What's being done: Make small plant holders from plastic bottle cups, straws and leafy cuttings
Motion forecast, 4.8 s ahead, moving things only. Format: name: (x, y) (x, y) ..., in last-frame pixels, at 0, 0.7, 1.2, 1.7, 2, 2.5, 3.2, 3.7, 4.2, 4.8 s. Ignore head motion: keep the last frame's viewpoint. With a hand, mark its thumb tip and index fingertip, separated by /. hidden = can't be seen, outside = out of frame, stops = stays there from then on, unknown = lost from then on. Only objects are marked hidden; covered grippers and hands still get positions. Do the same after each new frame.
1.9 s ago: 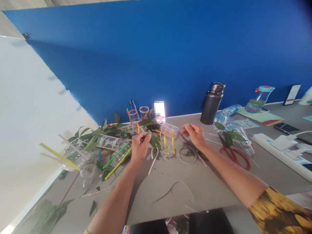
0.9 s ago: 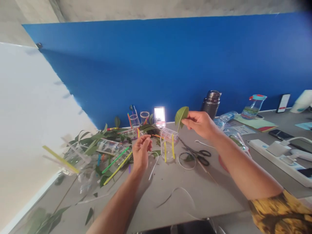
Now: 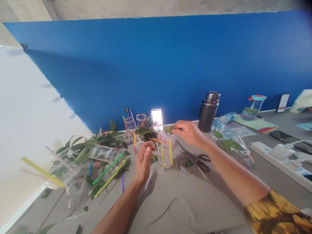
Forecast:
broad green leaf: (176, 129) (182, 131) stops
small green leaf: (153, 160) (153, 160) (153, 160) (153, 160) (151, 156) (141, 137) (161, 123) (152, 129) stops
curved white plastic strip: (151, 174) (151, 174) (151, 174) (151, 174) (151, 175) (138, 156) (148, 166) (151, 175) stops
right hand: (171, 129)/(177, 135) (178, 135)/(172, 130) (193, 157)/(193, 159) (188, 166)/(189, 170) (182, 165)/(183, 169) (178, 157)/(177, 160) (164, 121)/(167, 123) (158, 129)/(159, 129) stops

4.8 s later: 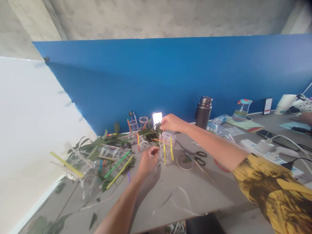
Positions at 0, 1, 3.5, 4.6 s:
small green leaf: (157, 127) (159, 134) (163, 131) (163, 131)
curved white plastic strip: (157, 166) (158, 166) (170, 144) (170, 144)
right hand: (162, 129)/(163, 129) (162, 132)/(163, 132) (187, 101)/(182, 115) (186, 104)/(182, 106)

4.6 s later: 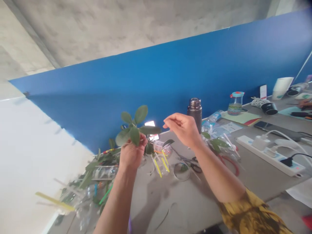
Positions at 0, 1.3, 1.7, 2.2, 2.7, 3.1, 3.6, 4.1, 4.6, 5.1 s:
leafy sprig: (134, 127) (151, 141) (164, 125) (164, 129) (164, 126) (161, 136) (164, 129) (161, 132) (159, 140) (165, 131)
left hand: (142, 131)/(140, 133) (148, 150)/(146, 149) (146, 159)/(137, 147) (165, 168)/(159, 157) stops
right hand: (165, 122)/(162, 122) (151, 136)/(155, 146) (161, 124)/(166, 129) (163, 128)/(165, 129) (162, 126)/(166, 127) (159, 136)/(163, 135) (162, 127)/(164, 125) (160, 130)/(163, 130) (159, 139)/(161, 138) (161, 130)/(162, 129)

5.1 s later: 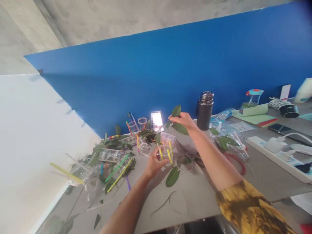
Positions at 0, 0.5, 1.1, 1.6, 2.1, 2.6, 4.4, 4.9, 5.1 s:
leafy sprig: (173, 121) (169, 124) (169, 129) (165, 132) (164, 134) (162, 137) (157, 140) (159, 141) (160, 140)
oval green leaf: (173, 176) (173, 176) (173, 176) (173, 176) (173, 176) (173, 176) (172, 180) (174, 184) (174, 187)
right hand: (169, 120)/(170, 119) (169, 121)/(170, 121) (167, 128)/(168, 124) (163, 129)/(165, 128) (161, 130)/(162, 129) (161, 133)/(162, 133) (178, 179)/(176, 178) (179, 188)/(175, 181) (182, 188)/(179, 185)

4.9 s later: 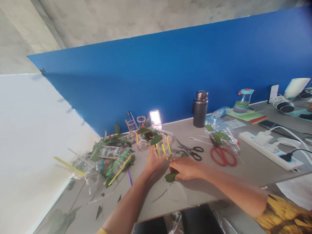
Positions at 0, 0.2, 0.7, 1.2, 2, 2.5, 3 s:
leafy sprig: (157, 137) (158, 136) (157, 136) (156, 137) (156, 137) (160, 137) (164, 144)
oval green leaf: (171, 177) (172, 178) (179, 159) (164, 129) (165, 140) (163, 161) (163, 161)
left hand: (166, 154)/(159, 142) (162, 154)/(161, 142) (169, 154)/(160, 140) (164, 155)/(164, 142) (166, 154)/(160, 141) (163, 155)/(160, 142) (158, 157)/(155, 139)
right hand: (177, 179)/(172, 174) (179, 180)/(176, 177) (182, 161)/(174, 152) (165, 131)/(166, 132) (164, 140)/(159, 142) (179, 127)/(177, 128) (177, 137)/(174, 137)

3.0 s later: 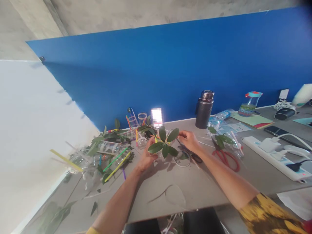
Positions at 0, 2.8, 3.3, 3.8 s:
leafy sprig: (164, 143) (160, 147) stops
left hand: (157, 156)/(155, 137) (161, 160)/(160, 152) (159, 158)/(158, 156) (157, 156)/(157, 155)
right hand: (179, 137)/(175, 137) (182, 147)/(183, 149) (178, 154)/(180, 156) (189, 133)/(193, 137)

